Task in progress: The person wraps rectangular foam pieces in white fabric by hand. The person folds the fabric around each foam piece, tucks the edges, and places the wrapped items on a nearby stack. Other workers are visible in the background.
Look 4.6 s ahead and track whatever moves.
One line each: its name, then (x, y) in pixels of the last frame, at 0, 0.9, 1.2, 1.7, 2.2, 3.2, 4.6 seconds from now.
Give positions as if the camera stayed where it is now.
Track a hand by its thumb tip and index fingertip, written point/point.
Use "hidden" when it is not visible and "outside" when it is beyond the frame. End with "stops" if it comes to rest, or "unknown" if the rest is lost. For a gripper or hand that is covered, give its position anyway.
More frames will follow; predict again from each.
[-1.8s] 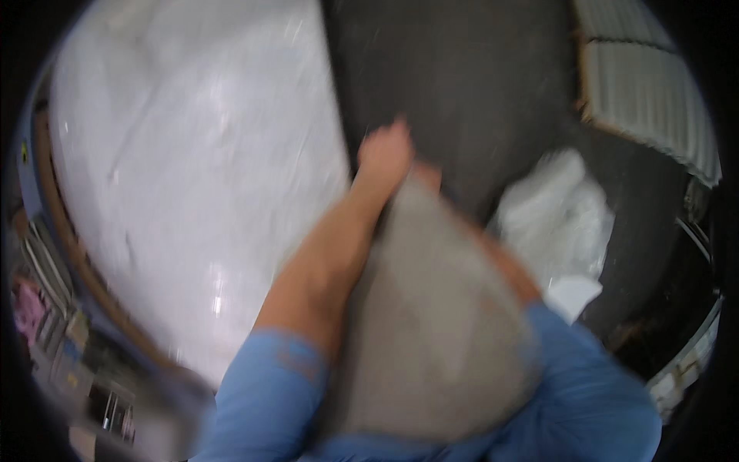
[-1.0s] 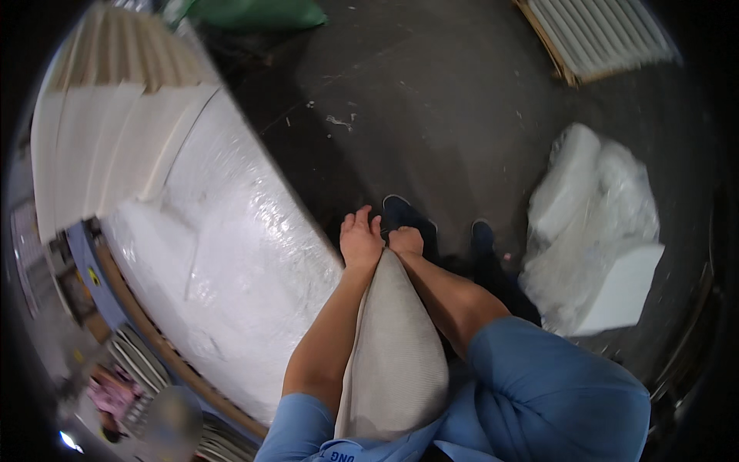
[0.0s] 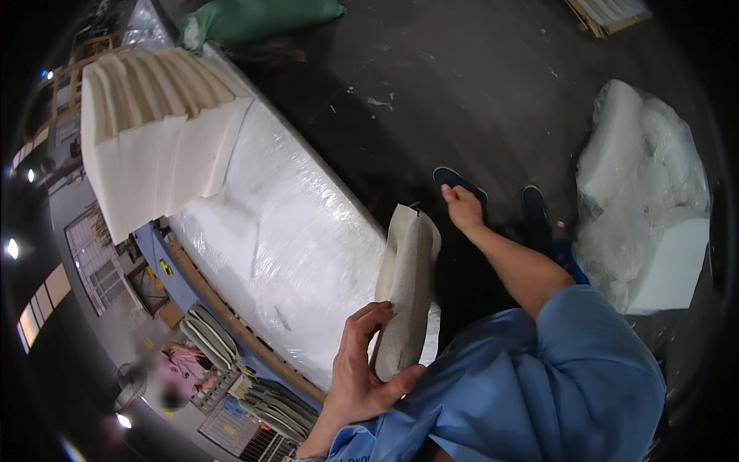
grey fabric-covered foam cushion: (408, 291) (389, 407) (395, 378) (369, 355) (361, 320) (303, 415) (350, 423)
left hand: (421, 368)/(388, 310) (406, 374)/(379, 369) (392, 388)/(376, 387) (360, 379)/(346, 371) (344, 399)/(347, 386) (255, 373)/(269, 377) (361, 443)/(355, 435)
right hand: (443, 183)/(452, 199) (402, 328)/(395, 316) (371, 284)/(394, 293) (332, 231)/(360, 258) (335, 176)/(343, 197) (254, 285)/(274, 280) (360, 419)/(324, 423)

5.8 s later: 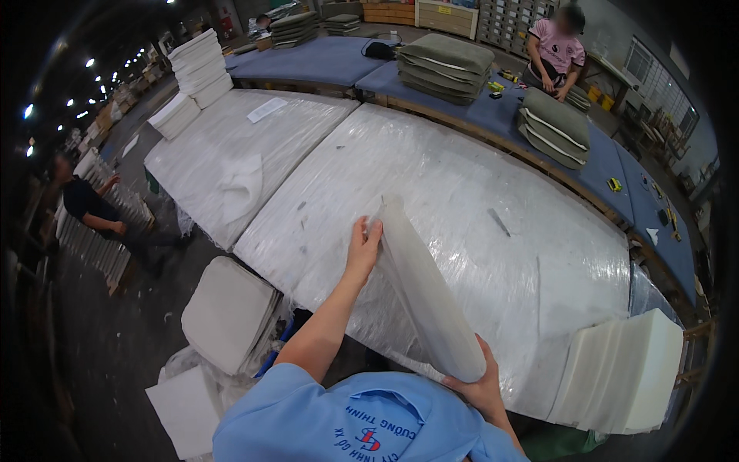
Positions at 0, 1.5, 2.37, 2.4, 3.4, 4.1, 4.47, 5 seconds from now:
grey fabric-covered foam cushion: (427, 295) (370, 302) (369, 290) (366, 290) (390, 331) (413, 362) (411, 374) (401, 388)
left hand: (380, 224)/(372, 216) (390, 336)/(396, 331) (322, 286)/(334, 283) (317, 288)/(330, 284) (288, 309)/(310, 305) (336, 342)/(354, 350) (371, 348)/(374, 340) (378, 326)/(373, 318)
right hand: (443, 380)/(468, 336) (398, 380)/(407, 328) (429, 320)/(444, 283) (427, 320)/(442, 283) (462, 333)/(473, 305) (477, 388)/(491, 364) (473, 393)/(478, 378) (425, 329)/(426, 323)

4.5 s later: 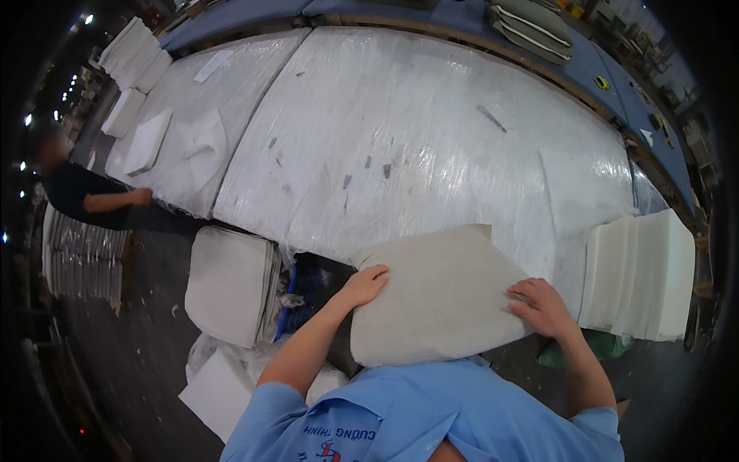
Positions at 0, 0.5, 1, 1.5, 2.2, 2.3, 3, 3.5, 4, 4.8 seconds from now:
grey fabric-covered foam cushion: (439, 298) (428, 315) (432, 308) (441, 310) (438, 314) (439, 310) (431, 307) (433, 299) (441, 290) (437, 265)
left hand: (387, 278)/(387, 268) (387, 251)/(380, 243) (403, 244)/(396, 246) (397, 237)/(393, 240) (394, 237)/(390, 240) (393, 234)/(389, 238) (383, 236)/(376, 248) (386, 233)/(379, 243) (388, 234)/(384, 241) (391, 233)/(389, 233)
right hand: (513, 309)/(513, 291) (438, 244)/(437, 237) (430, 233)/(432, 232) (411, 233)/(417, 239) (407, 228)/(411, 234) (406, 228)/(411, 234) (437, 228)/(445, 234) (437, 222)/(448, 228) (439, 223)/(450, 228) (442, 217)/(453, 220)

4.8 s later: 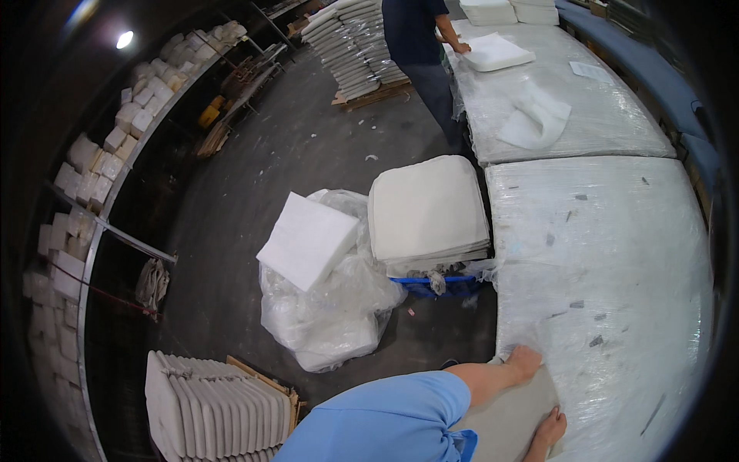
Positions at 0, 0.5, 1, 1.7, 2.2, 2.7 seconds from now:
grey fabric-covered foam cushion: (510, 418) (486, 414) (495, 420) (494, 456) (485, 448) (466, 414)
left hand: (535, 365)/(534, 362) (484, 388)/(492, 373) (455, 394)/(466, 393) (438, 453)/(451, 418) outside/(467, 436) (446, 453)/(464, 417)
right hand: (558, 405)/(556, 415) (550, 399)/(557, 401) (561, 456)/(570, 449) outside/(621, 444) (597, 454)/(611, 439) (463, 405)/(462, 377)

